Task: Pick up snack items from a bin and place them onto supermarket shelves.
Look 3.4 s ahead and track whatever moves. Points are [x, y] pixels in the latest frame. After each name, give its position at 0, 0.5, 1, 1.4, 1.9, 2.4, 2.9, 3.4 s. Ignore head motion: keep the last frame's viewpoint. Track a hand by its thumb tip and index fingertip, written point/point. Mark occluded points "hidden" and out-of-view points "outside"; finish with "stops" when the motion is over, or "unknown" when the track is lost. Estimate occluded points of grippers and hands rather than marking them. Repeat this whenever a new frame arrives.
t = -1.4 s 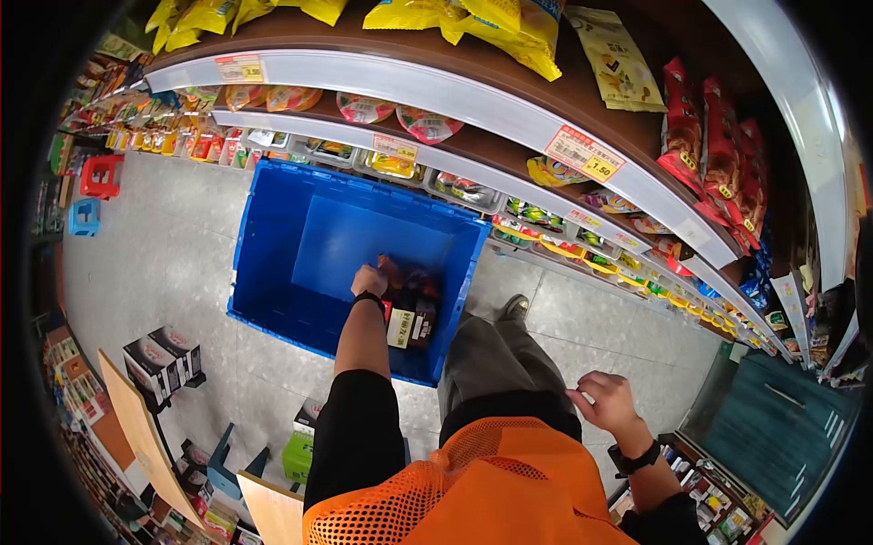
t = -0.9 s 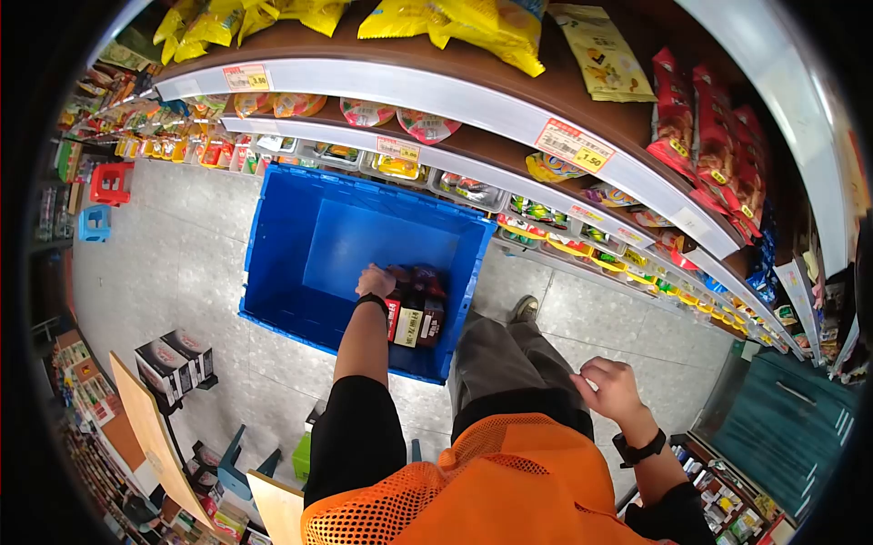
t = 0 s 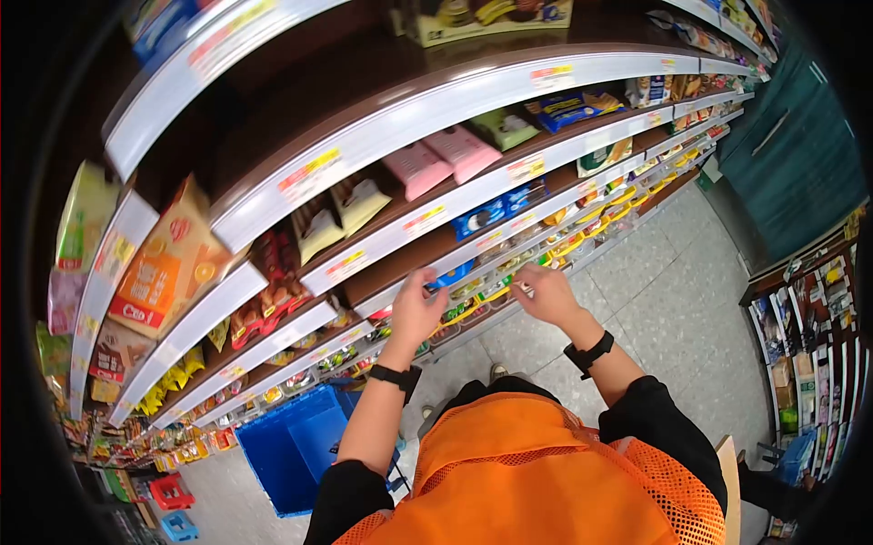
blue cookie pack: [479, 218] [483, 217] [467, 237] [335, 417] [357, 476] [367, 475] hidden hidden
left hand: [446, 288]/[435, 273] [477, 229]/[452, 207] [460, 257]/[447, 245] [345, 426]/[327, 418] [355, 477]/[344, 470] [354, 475]/[348, 471] [390, 393]/[385, 387] [463, 371]/[458, 358]
right hand: [513, 286]/[518, 281] [537, 243]/[538, 232] [519, 259]/[518, 254] [406, 368]/[404, 368] [354, 415]/[351, 414] [404, 395]/[403, 394] [504, 248]/[495, 230] [525, 203]/[516, 181]

